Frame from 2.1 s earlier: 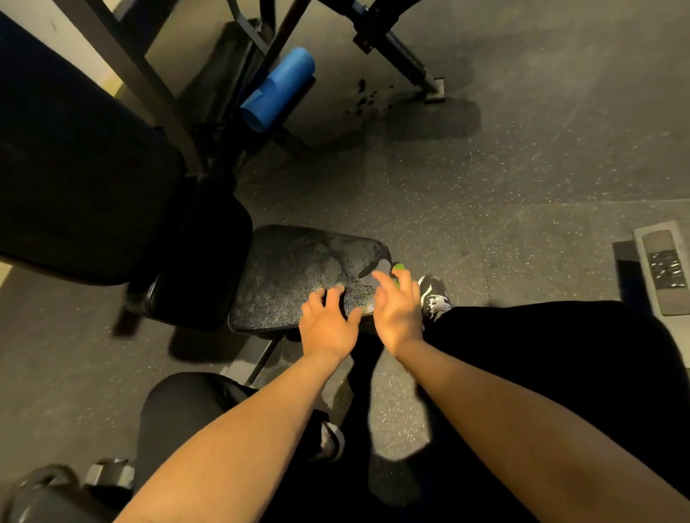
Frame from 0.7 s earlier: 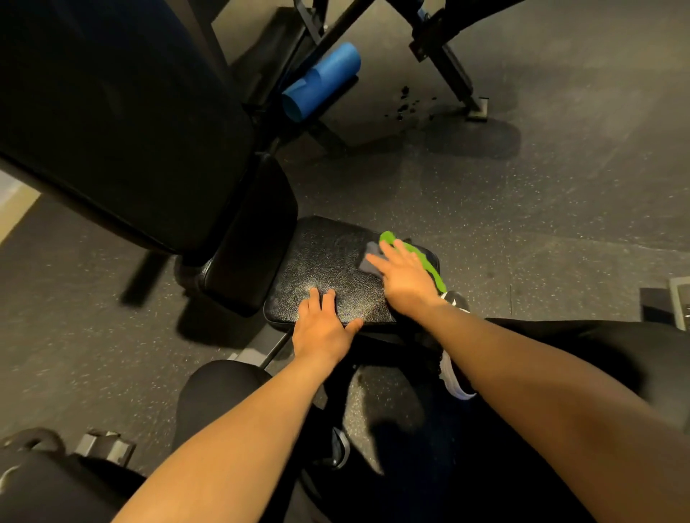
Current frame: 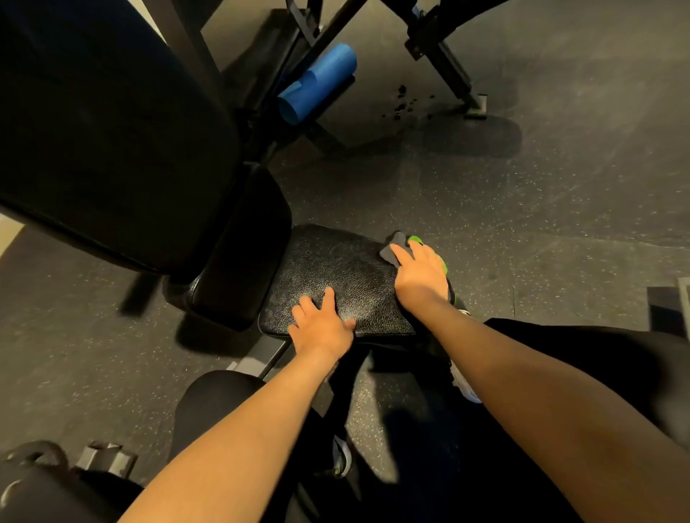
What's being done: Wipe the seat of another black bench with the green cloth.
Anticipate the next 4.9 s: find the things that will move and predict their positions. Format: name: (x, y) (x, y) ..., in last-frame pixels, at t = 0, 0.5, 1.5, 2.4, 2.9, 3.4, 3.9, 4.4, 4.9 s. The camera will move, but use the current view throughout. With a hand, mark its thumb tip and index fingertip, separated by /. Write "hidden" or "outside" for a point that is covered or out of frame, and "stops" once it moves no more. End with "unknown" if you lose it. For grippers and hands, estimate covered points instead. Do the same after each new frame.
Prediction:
green and gray cloth: (408, 250) (411, 262) (423, 255) (393, 250) (346, 256) (384, 266) (367, 238) (394, 241) (325, 222)
left hand: (352, 316)/(327, 286) (394, 308)/(370, 275) (393, 282)/(363, 258) (359, 290)/(318, 260) (338, 299)/(298, 270) (351, 292)/(338, 263) (380, 288)/(356, 255) (382, 287)/(357, 253) (358, 270)/(313, 239)
right hand: (401, 268)/(396, 243) (407, 285)/(397, 256) (431, 264)/(430, 258) (387, 268)/(381, 249) (348, 274)/(328, 254) (384, 283)/(369, 261) (379, 241)/(372, 232) (404, 245)/(401, 249) (337, 222)/(331, 225)

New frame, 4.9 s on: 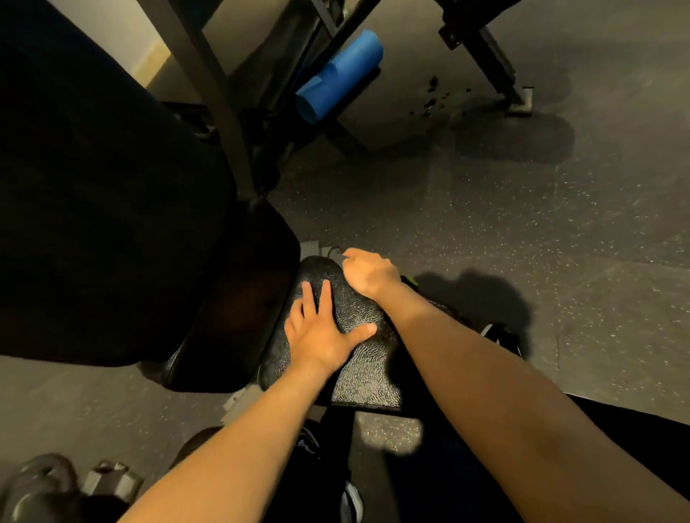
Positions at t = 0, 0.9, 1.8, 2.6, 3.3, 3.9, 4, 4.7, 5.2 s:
green and gray cloth: (339, 257) (366, 263) (420, 295) (458, 341) (296, 432) (286, 374) (319, 382) (417, 357) (391, 313)
left hand: (375, 323)/(323, 279) (349, 314)/(307, 277) (385, 360)/(351, 314) (388, 394)/(360, 348) (293, 418)/(310, 410) (298, 380)/(273, 370) (330, 399)/(306, 376) (410, 370)/(405, 330) (385, 321)/(379, 287)
right hand: (352, 259)/(346, 259) (313, 250)/(312, 259) (429, 306)/(432, 307) (453, 371)/(462, 332) (294, 471)/(282, 403) (352, 408)/(331, 378) (363, 406)/(343, 381) (469, 378)/(477, 343) (464, 371)/(478, 339)

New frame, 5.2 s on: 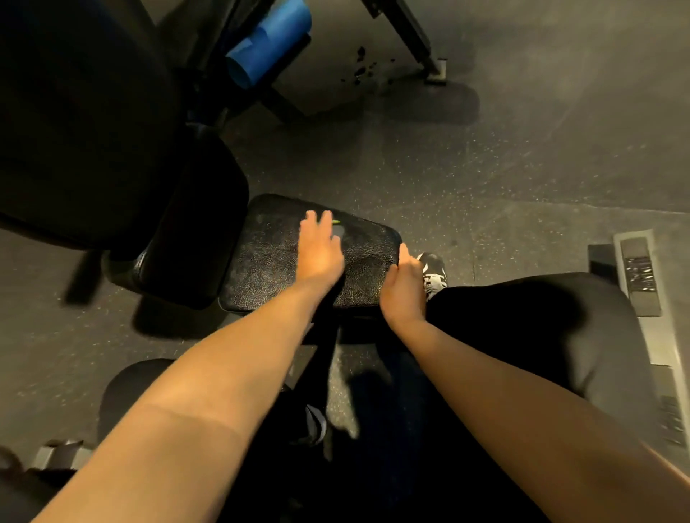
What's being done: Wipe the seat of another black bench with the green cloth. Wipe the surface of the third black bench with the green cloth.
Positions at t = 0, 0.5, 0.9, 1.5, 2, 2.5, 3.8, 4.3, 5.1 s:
green and gray cloth: (335, 229) (328, 265) (395, 292) (462, 230) outside hidden hidden hidden hidden
left hand: (331, 234)/(323, 209) (321, 281)/(321, 252) (388, 299)/(394, 274) (460, 216)/(456, 207) outside unknown
right hand: (396, 266)/(405, 242) (397, 274)/(404, 248) (411, 281)/(403, 264) (481, 223)/(468, 223) outside unknown

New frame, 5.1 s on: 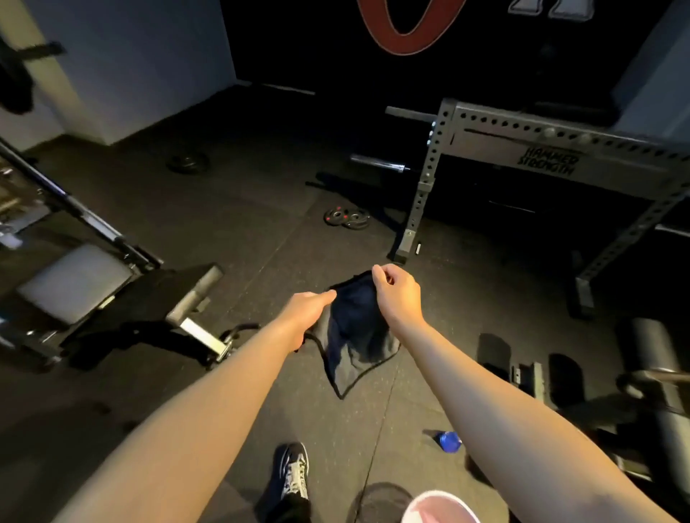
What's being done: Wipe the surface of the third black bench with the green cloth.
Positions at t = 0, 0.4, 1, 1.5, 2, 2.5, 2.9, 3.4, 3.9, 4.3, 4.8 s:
green and gray cloth: (354, 329) (346, 202) (355, 113) (307, 88) (299, 70) (322, 56) (358, 47) (405, 42) (458, 40) (494, 44) (521, 60)
left hand: (335, 291)/(328, 300) (343, 186)/(353, 186) (356, 98)/(358, 98) (304, 72)/(310, 69) (297, 62)/(296, 60) (317, 55)/(325, 50) (357, 44)/(359, 44) (406, 41)/(407, 41) (459, 42)/(464, 45) (499, 38)/(501, 46) (520, 57)/(525, 60)
right hand: (377, 266)/(372, 283) (362, 169)/(355, 175) (355, 100)/(349, 103) (313, 86)/(311, 85) (308, 61)/(305, 61) (325, 55)/(335, 50) (359, 46)/(365, 44) (407, 41)/(409, 40) (455, 35)/(457, 35) (488, 45)/(500, 40) (514, 64)/(526, 58)

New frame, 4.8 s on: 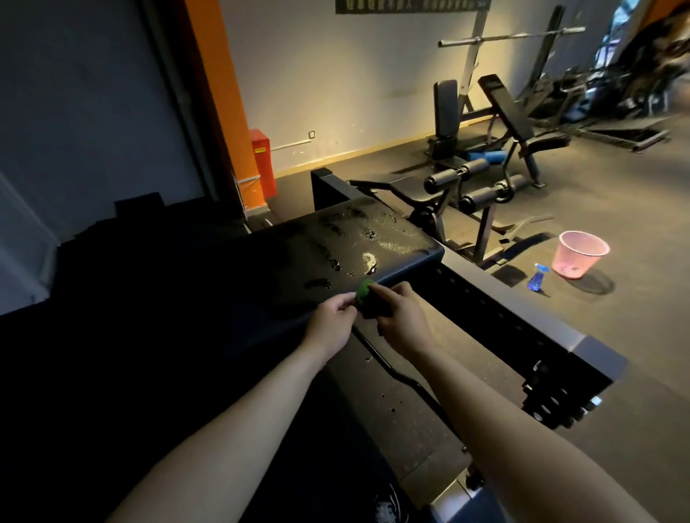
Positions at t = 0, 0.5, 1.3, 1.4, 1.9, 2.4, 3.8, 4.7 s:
green and gray cloth: (370, 298) (406, 254) (415, 247) (424, 242) (419, 245) (425, 241) (411, 224) (380, 197)
left hand: (354, 308)/(358, 294) (403, 268)/(394, 244) (405, 266)/(396, 248) (405, 268)/(396, 249) (405, 268)/(396, 249) (409, 264)/(396, 250) (402, 227)/(394, 220) (393, 206)/(376, 199)
right hand: (376, 314)/(373, 281) (411, 270)/(406, 247) (422, 257)/(417, 239) (432, 250)/(426, 233) (420, 254)/(421, 238) (430, 249)/(428, 232) (415, 225)/(412, 214) (386, 202)/(378, 196)

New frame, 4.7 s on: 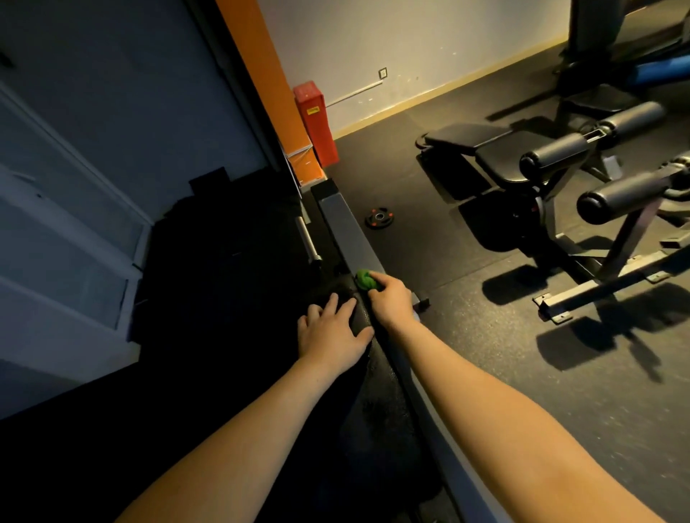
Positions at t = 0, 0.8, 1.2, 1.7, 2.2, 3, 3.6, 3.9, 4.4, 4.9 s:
green and gray cloth: (367, 281) (360, 271) (376, 305) (371, 295) (411, 373) (431, 482) (419, 514) (375, 459) (403, 397) (365, 412)
left hand: (372, 324)/(351, 295) (369, 322)/(349, 294) (370, 321)/(350, 294) (367, 321)/(348, 294) (387, 363)/(371, 327) (393, 500)/(380, 405) (374, 517)/(365, 419) (339, 472)/(342, 392) (334, 456)/(327, 378) (334, 452)/(327, 376)
right hand: (374, 294)/(366, 275) (369, 285)/(359, 262) (383, 314)/(371, 301) (382, 317)/(364, 288) (425, 389)/(410, 378) (441, 504)/(426, 489) (410, 522)/(416, 503) (356, 481)/(375, 453) (404, 413)/(403, 377) (360, 438)/(358, 397)

